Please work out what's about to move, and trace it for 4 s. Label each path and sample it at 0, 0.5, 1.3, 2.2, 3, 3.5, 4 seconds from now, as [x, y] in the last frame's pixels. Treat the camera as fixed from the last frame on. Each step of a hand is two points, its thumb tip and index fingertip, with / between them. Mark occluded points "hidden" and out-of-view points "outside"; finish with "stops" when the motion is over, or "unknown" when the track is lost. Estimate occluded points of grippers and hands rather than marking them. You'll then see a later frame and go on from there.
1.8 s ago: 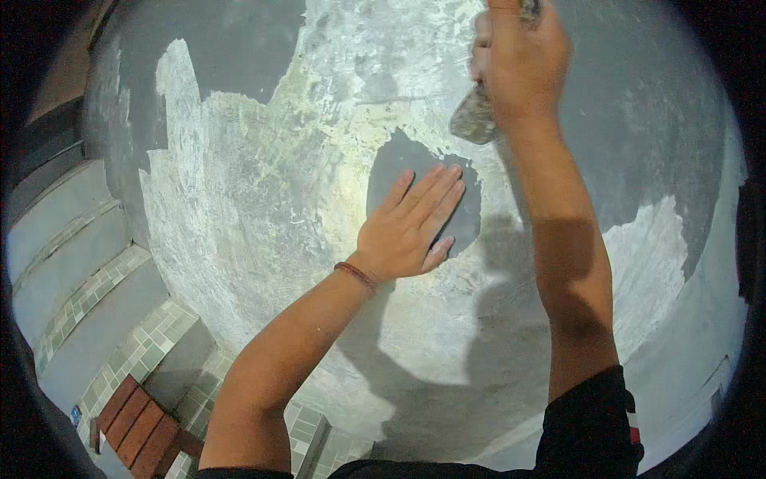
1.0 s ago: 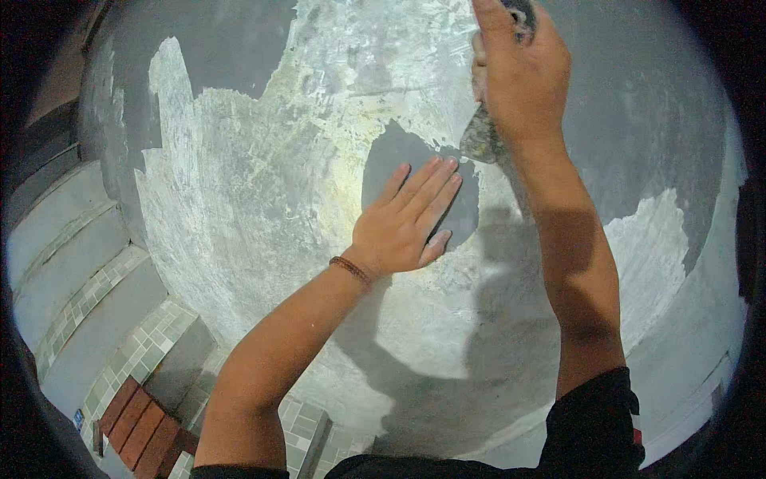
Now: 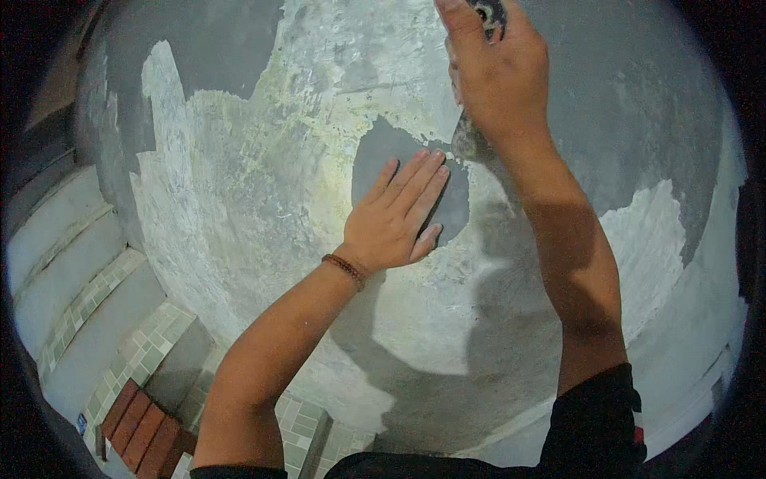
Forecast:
metal paint scraper: [467, 128] [484, 112] [472, 108] [471, 93] [447, 114] [445, 106] [435, 105]
right hand: outside/[471, 11] outside/[483, 19] outside/[474, 11] outside/[463, 15] outside outside/[448, 0] outside

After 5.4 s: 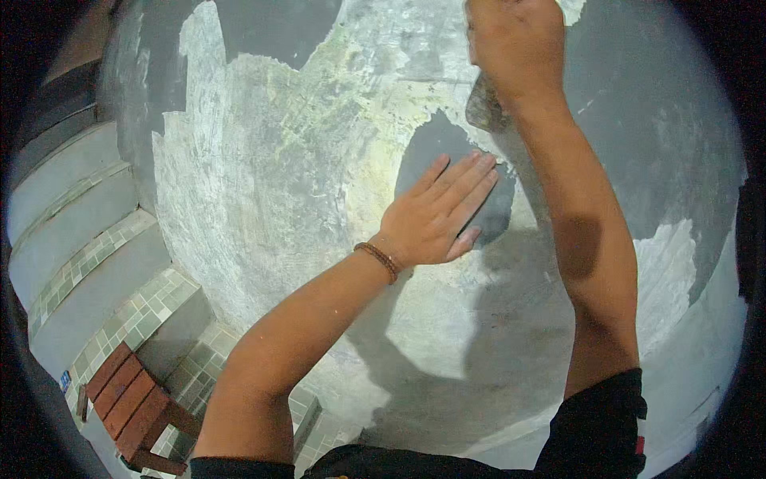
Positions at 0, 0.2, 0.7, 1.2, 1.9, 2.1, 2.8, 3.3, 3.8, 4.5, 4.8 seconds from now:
metal paint scraper: [483, 96] [493, 104] [487, 98] [486, 104] [485, 95] [475, 97] [467, 97] [472, 84] [473, 84] [471, 80] [468, 79]

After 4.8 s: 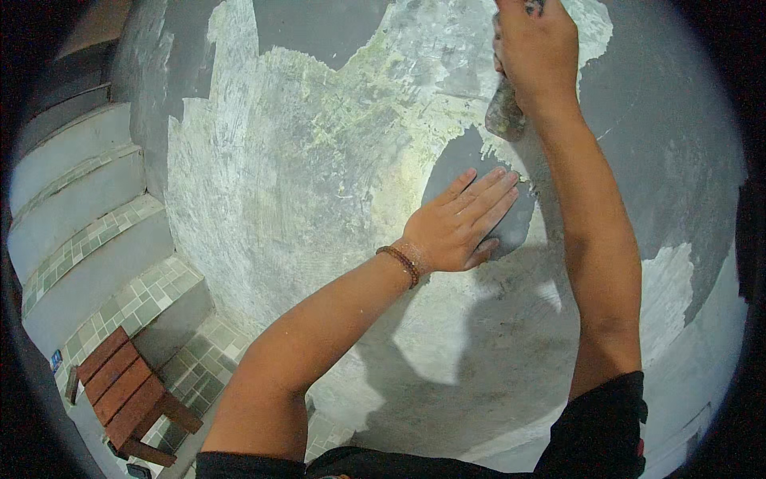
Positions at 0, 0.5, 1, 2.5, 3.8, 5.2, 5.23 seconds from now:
metal paint scraper: [505, 101] [489, 100] [484, 99] [515, 102] [471, 472] [568, 330] [569, 325]
left hand: [489, 245]/[513, 190] [488, 245]/[513, 189] [490, 244]/[513, 190] [488, 243]/[509, 189] [302, 383]/[291, 368] [490, 153]/[489, 94] [491, 142]/[487, 82]
right hand: outside outside outside outside [460, 473]/[468, 469] [562, 377]/[582, 350] [564, 370]/[584, 343]

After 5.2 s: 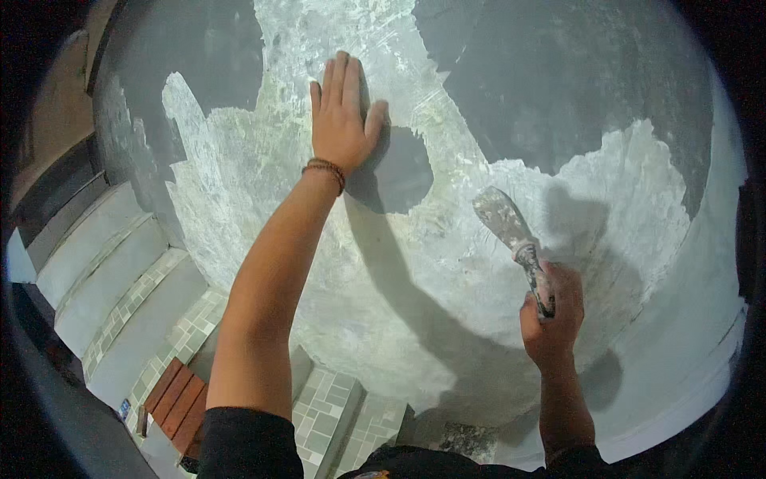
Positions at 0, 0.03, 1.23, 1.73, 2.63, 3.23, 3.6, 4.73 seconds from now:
metal paint scraper: [522, 247] [521, 242] [487, 192] [460, 260] [454, 254] [462, 248] [464, 242] [462, 219]
left hand: [385, 114]/[361, 70] [382, 105]/[356, 62] [376, 102]/[361, 53] [366, 92]/[350, 49] [365, 93]/[354, 51] [356, 96]/[344, 51] [363, 91]/[354, 51] [362, 92]/[352, 51]
right hand: [535, 298]/[542, 264] [534, 290]/[540, 257] [503, 232]/[497, 200] [461, 290]/[473, 265] [451, 286]/[456, 263] [460, 275]/[461, 253] [464, 270]/[461, 248] [467, 260]/[464, 237]

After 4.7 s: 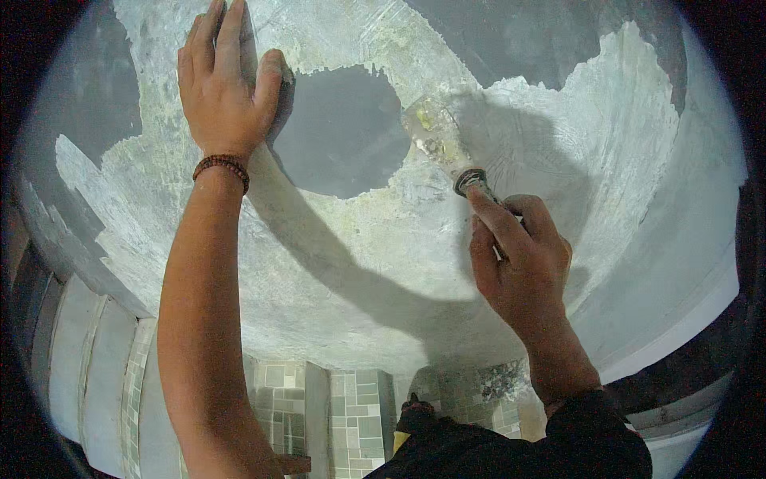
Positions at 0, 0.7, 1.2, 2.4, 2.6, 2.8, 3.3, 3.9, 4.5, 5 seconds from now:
metal paint scraper: [467, 176] [478, 177] [465, 157] [474, 140] [485, 147] [489, 148] [468, 130] [472, 130] [453, 116] [462, 114]
left hand: [274, 51]/[246, 0] [306, 149]/[272, 88] [323, 177]/[310, 112] stops
right hand: [489, 227]/[480, 199] [483, 219]/[475, 182] [489, 205]/[476, 175] [504, 188]/[489, 157] [507, 185]/[491, 154] [506, 185]/[493, 155] [500, 183]/[483, 150] [503, 186]/[488, 151] [493, 168]/[473, 135] [497, 169]/[478, 131]

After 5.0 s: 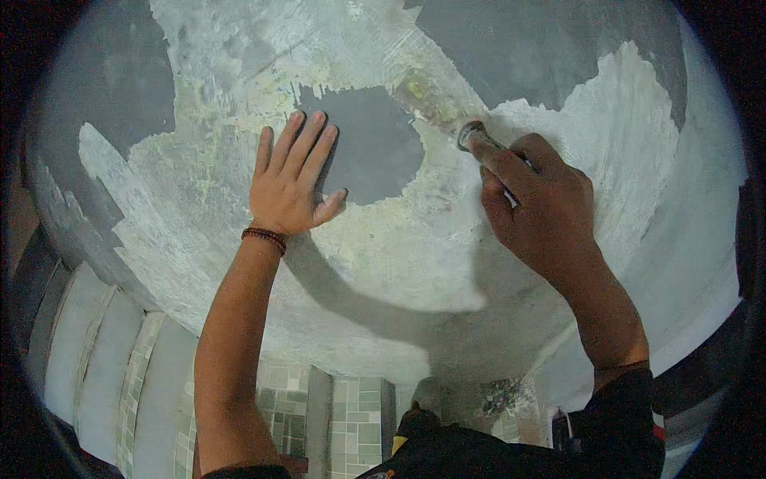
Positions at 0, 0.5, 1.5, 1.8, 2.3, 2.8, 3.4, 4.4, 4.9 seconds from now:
metal paint scraper: [469, 133] [486, 144] [447, 122] [493, 149] [487, 148] [487, 166] [489, 160] [475, 150] [461, 138]
right hand: [499, 182]/[483, 149] [504, 179]/[491, 146] [490, 169]/[467, 135] [513, 186]/[494, 153] [515, 194]/[499, 165] [504, 202]/[490, 173] [499, 203]/[484, 162] [499, 189]/[483, 159] [491, 186]/[473, 150]

